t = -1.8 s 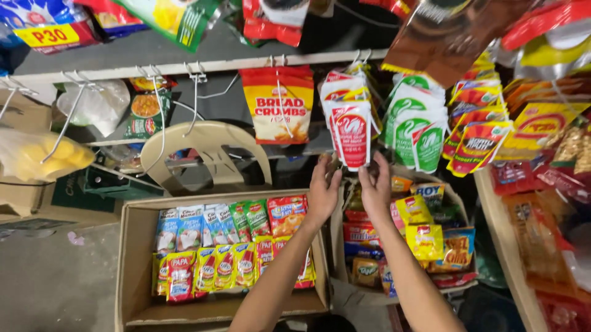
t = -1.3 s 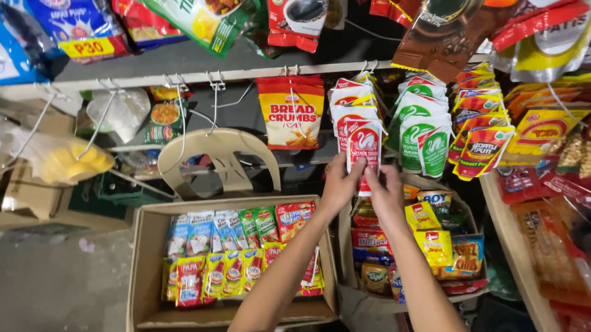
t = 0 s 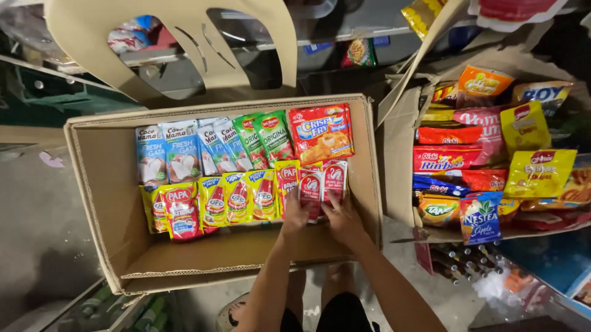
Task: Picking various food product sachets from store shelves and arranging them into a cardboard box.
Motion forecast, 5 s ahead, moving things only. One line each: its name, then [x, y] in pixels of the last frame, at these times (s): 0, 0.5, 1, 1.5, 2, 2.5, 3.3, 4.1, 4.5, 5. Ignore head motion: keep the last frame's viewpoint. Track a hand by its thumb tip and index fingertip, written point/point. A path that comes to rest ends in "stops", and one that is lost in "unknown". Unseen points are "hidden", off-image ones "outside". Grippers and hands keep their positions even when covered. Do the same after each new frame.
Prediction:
large red soy sauce pouch: outside outside outside outside outside [331, 201] [285, 196] hidden hidden hidden
left hand: [311, 202]/[301, 184] [309, 198]/[298, 189] [412, 100]/[399, 79] outside outside [328, 200]/[318, 173] [281, 208]/[263, 183] [423, 58]/[417, 19] outside outside
right hand: [331, 222]/[322, 203] [336, 225]/[332, 211] [447, 133]/[459, 115] outside outside [329, 237]/[337, 196] [299, 220]/[302, 202] [458, 90]/[470, 67] outside outside

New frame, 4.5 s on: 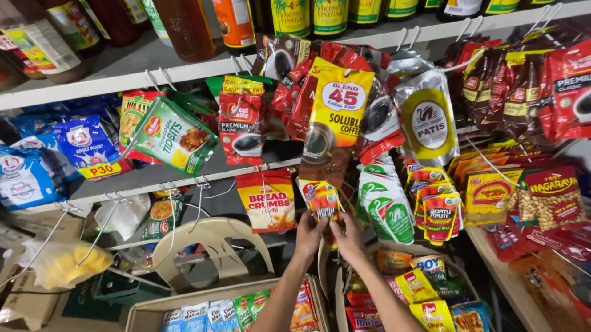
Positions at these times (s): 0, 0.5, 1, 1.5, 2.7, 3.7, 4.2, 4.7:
yellow-red Datu Puti sachet: [323, 205] [326, 255] outside outside hidden hidden hidden hidden
yellow-red Datu Puti sachet: hidden [329, 200] [329, 200] [329, 200] [329, 200] [331, 230] [274, 289] outside
left hand: [324, 219]/[319, 209] [323, 256]/[323, 244] outside/[259, 330] outside [302, 268]/[296, 254] [329, 222]/[325, 217] [266, 279]/[266, 274] outside
right hand: [331, 224]/[339, 214] [333, 258]/[335, 252] outside outside [328, 288]/[336, 273] [339, 225]/[342, 225] [293, 301]/[304, 285] outside

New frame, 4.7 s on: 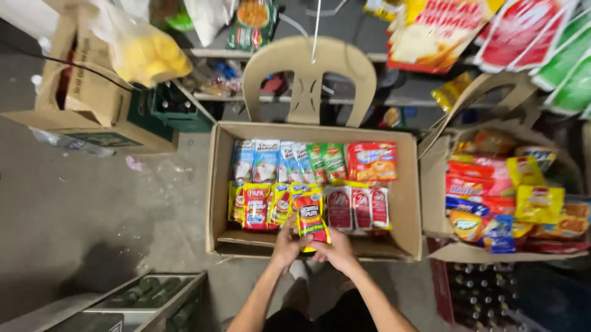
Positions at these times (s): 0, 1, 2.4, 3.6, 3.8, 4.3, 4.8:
yellow-red Datu Puti sachet: [310, 218] [298, 205] hidden [300, 203] stops
large red soy sauce pouch: [517, 30] hidden [511, 34] [379, 180] [317, 202] [281, 208] [281, 203]
left hand: [312, 235]/[301, 212] [294, 218]/[289, 200] [517, 63]/[503, 28] [381, 174]/[371, 159] [323, 205]/[309, 188] [281, 223]/[268, 196] [278, 218]/[272, 192]
right hand: [311, 242]/[313, 236] [313, 228]/[316, 221] [511, 64]/[526, 46] [376, 219]/[400, 174] [319, 235]/[331, 191] [279, 231]/[289, 200] [295, 223]/[296, 202]

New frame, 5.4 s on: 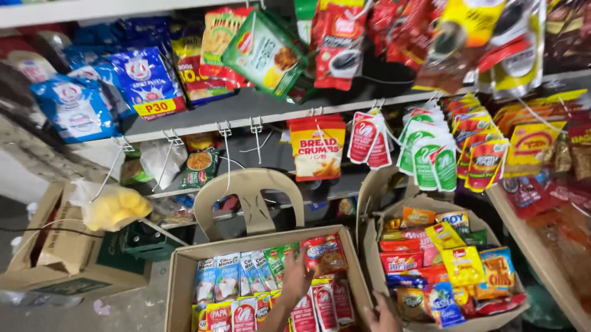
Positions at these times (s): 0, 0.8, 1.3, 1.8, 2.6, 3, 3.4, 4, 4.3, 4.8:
small red soy sauce sachet: [362, 138] [361, 143] [384, 173] [360, 222] [225, 330] outside [215, 325] hidden hidden hidden
left hand: [312, 272]/[305, 245] [362, 145]/[352, 136] [391, 161]/[390, 164] [361, 220]/[363, 218] outside/[213, 318] outside/[212, 327] [220, 328]/[205, 314] [343, 221]/[332, 204] [362, 165]/[343, 148] [366, 161]/[353, 153]
right hand: [362, 305]/[371, 289] [372, 167]/[379, 141] [392, 179]/[393, 172] [363, 251]/[361, 231] outside/[236, 316] [230, 331]/[230, 322] [279, 328]/[279, 324] [370, 232]/[367, 223] [378, 175]/[382, 162] [371, 166]/[373, 155]

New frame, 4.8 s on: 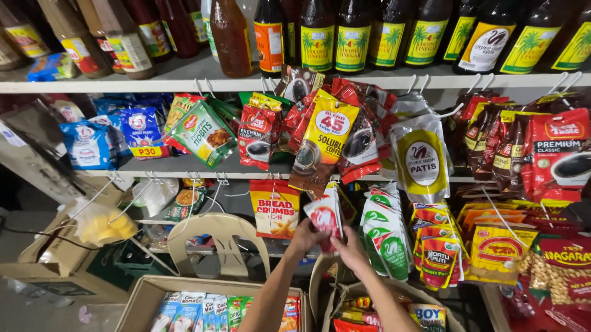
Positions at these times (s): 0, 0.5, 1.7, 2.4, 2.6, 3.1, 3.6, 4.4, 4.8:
large red soy sauce pouch: [324, 221] [328, 265] outside outside outside hidden hidden hidden hidden
large red soy sauce pouch: hidden [327, 208] [327, 208] [327, 208] [327, 208] [327, 208] [330, 209] [327, 252] [310, 278]
left hand: [329, 233]/[320, 221] [331, 265]/[328, 252] outside outside outside [222, 316]/[218, 294] [327, 235]/[320, 219] [330, 253]/[320, 236] [310, 282]/[299, 259]
right hand: [331, 239]/[339, 228] [341, 267]/[337, 260] outside outside outside unknown

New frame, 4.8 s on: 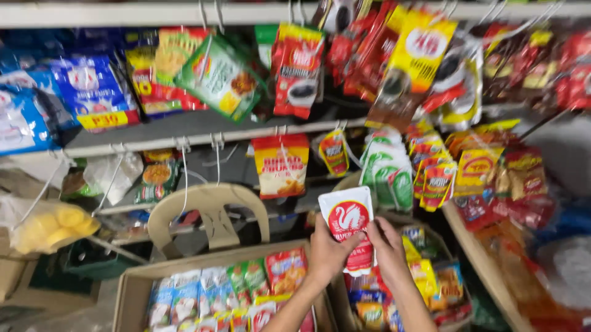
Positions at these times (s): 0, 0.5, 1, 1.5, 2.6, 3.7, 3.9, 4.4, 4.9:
large red soy sauce pouch: [352, 229] [294, 307] [301, 325] stops
yellow-red Datu Puti sachet: [333, 152] [333, 152] [333, 152] [333, 152] [333, 152] [347, 212] [335, 250] [288, 327] outside
left hand: [361, 232]/[338, 213] [295, 300]/[286, 284] [304, 331]/[290, 311] outside/[291, 328] [350, 187]/[334, 168] [373, 236]/[350, 214] [340, 263]/[329, 244] [282, 322]/[281, 318] outside/[275, 323]
right hand: [370, 225]/[365, 219] outside/[298, 325] outside outside [353, 183]/[359, 168] [366, 220]/[359, 222] [349, 258]/[344, 259] outside/[296, 324] outside

